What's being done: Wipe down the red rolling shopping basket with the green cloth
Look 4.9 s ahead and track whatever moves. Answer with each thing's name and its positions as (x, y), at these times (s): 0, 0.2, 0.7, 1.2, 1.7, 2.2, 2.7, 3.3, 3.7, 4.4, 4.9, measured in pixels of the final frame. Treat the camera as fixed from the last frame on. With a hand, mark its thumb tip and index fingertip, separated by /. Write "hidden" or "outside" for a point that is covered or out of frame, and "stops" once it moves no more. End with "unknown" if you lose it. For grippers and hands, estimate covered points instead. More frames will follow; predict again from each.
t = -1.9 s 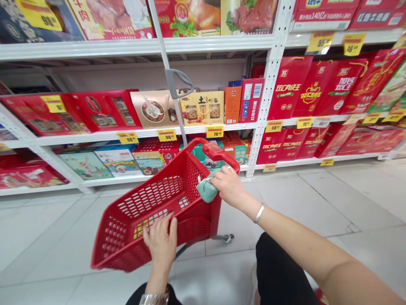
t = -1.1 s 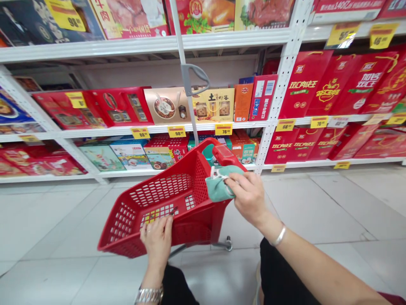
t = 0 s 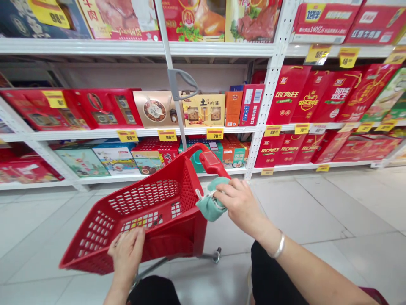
red rolling shopping basket: (145, 217) (135, 218) (124, 221) (136, 219) (154, 214) (165, 206) (166, 207) (165, 207) stops
green cloth: (212, 202) (199, 213) (197, 203) (187, 220) (222, 176) (196, 217) (201, 222) (193, 243) (248, 197) (138, 279) (242, 193)
left hand: (141, 231)/(145, 235) (123, 232)/(125, 239) (188, 236)/(181, 234) (178, 259)/(167, 257) (127, 258)/(140, 274) (102, 247)/(120, 263) (107, 240)/(124, 256) (98, 242)/(118, 255) (104, 236)/(120, 249) (102, 236)/(117, 250) (104, 235)/(121, 237)
right hand: (223, 194)/(214, 197) (212, 202)/(204, 205) (215, 199)/(198, 196) (200, 207)/(185, 211) (237, 180)/(220, 175) (216, 210)/(200, 209) (222, 216)/(205, 217) (209, 237)/(196, 240) (265, 198)/(250, 194) (153, 275)/(146, 278) (258, 194)/(244, 192)

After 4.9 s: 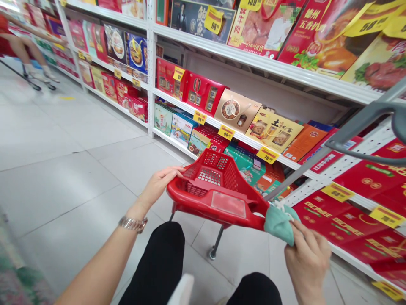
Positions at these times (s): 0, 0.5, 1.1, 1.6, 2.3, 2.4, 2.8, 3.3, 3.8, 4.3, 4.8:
red rolling shopping basket: (213, 183) (214, 182) (215, 182) (214, 179) (220, 181) (221, 181) (217, 181) stops
green cloth: (280, 223) (211, 221) (289, 225) (216, 214) (269, 224) (241, 222) (232, 212) (239, 217) (243, 217) (245, 218) (238, 220)
left hand: (177, 172)/(180, 181) (197, 212)/(208, 198) (199, 207)/(201, 194) (195, 203)/(196, 191) (186, 197)/(187, 186) (189, 199)/(188, 186) (183, 199)/(184, 187) (179, 199)/(182, 186) stops
right hand: (298, 237)/(284, 224) (229, 225)/(219, 221) (310, 243)/(296, 227) (233, 216)/(222, 212) (282, 235)/(272, 226) (257, 230)/(249, 226) (244, 219)/(236, 212) (244, 233)/(243, 217) (239, 229)/(247, 217) (244, 232)/(243, 221) (236, 236)/(236, 225)

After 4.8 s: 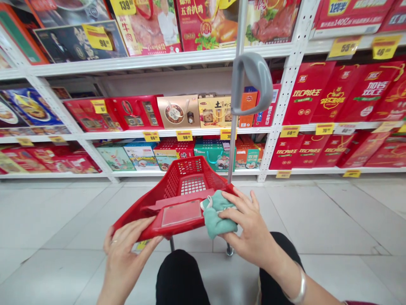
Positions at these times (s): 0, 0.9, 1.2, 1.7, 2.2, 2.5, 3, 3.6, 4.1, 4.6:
red rolling shopping basket: (189, 190) (188, 190) (188, 190) (189, 189) (191, 188) (190, 189) (190, 189) (190, 187) (183, 188) (172, 195)
green cloth: (218, 214) (175, 226) (185, 227) (184, 227) (213, 211) (208, 213) (183, 230) (234, 200) (194, 225) (214, 215)
left hand: (157, 236)/(152, 220) (158, 235)/(155, 221) (158, 236)/(155, 221) (157, 235)/(154, 221) (156, 234)/(154, 219) (156, 233)/(154, 219) (157, 233)/(156, 219) (161, 228)/(159, 213) (133, 221)/(138, 218) (103, 228)/(108, 219)
right hand: (222, 228)/(217, 220) (180, 237)/(168, 228) (198, 234)/(188, 234) (202, 227)/(194, 230) (230, 211)/(219, 214) (220, 218)/(208, 214) (200, 241)/(188, 239) (250, 207)/(240, 205) (213, 229)/(204, 229) (230, 221)/(218, 219)

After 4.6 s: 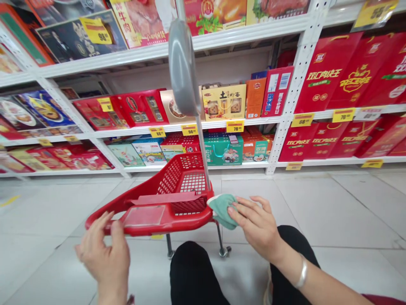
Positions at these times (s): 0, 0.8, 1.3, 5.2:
red rolling shopping basket: (180, 190) (174, 188) (191, 188) hidden
green cloth: (223, 209) (207, 210) (200, 203) (208, 187)
left hand: (116, 223)/(121, 214) (160, 223)/(172, 220) (132, 225)/(148, 234) unknown
right hand: (240, 215)/(228, 214) (221, 212)/(210, 208) (215, 205)/(203, 200) (214, 190)/(206, 186)

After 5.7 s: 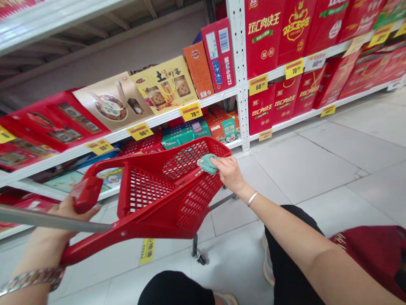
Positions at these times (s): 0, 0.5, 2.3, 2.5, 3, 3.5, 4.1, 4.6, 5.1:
green cloth: (208, 164) (221, 151) (180, 195) (169, 225) (207, 185) (233, 151) (145, 217) (201, 172) (226, 150)
right hand: (218, 166)/(208, 161) (232, 158)/(224, 147) (197, 195)/(184, 193) (176, 227)/(170, 227) (216, 184)/(206, 184) (240, 159)/(234, 148) (161, 214)/(146, 213) (213, 173)/(201, 167) (234, 158)/(227, 148)

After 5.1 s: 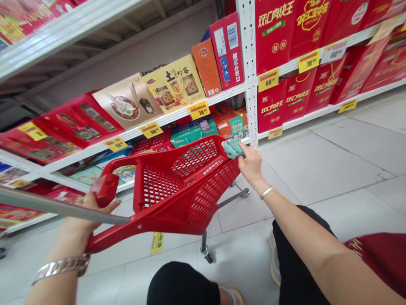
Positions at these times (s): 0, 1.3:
green cloth: (233, 147) (242, 151)

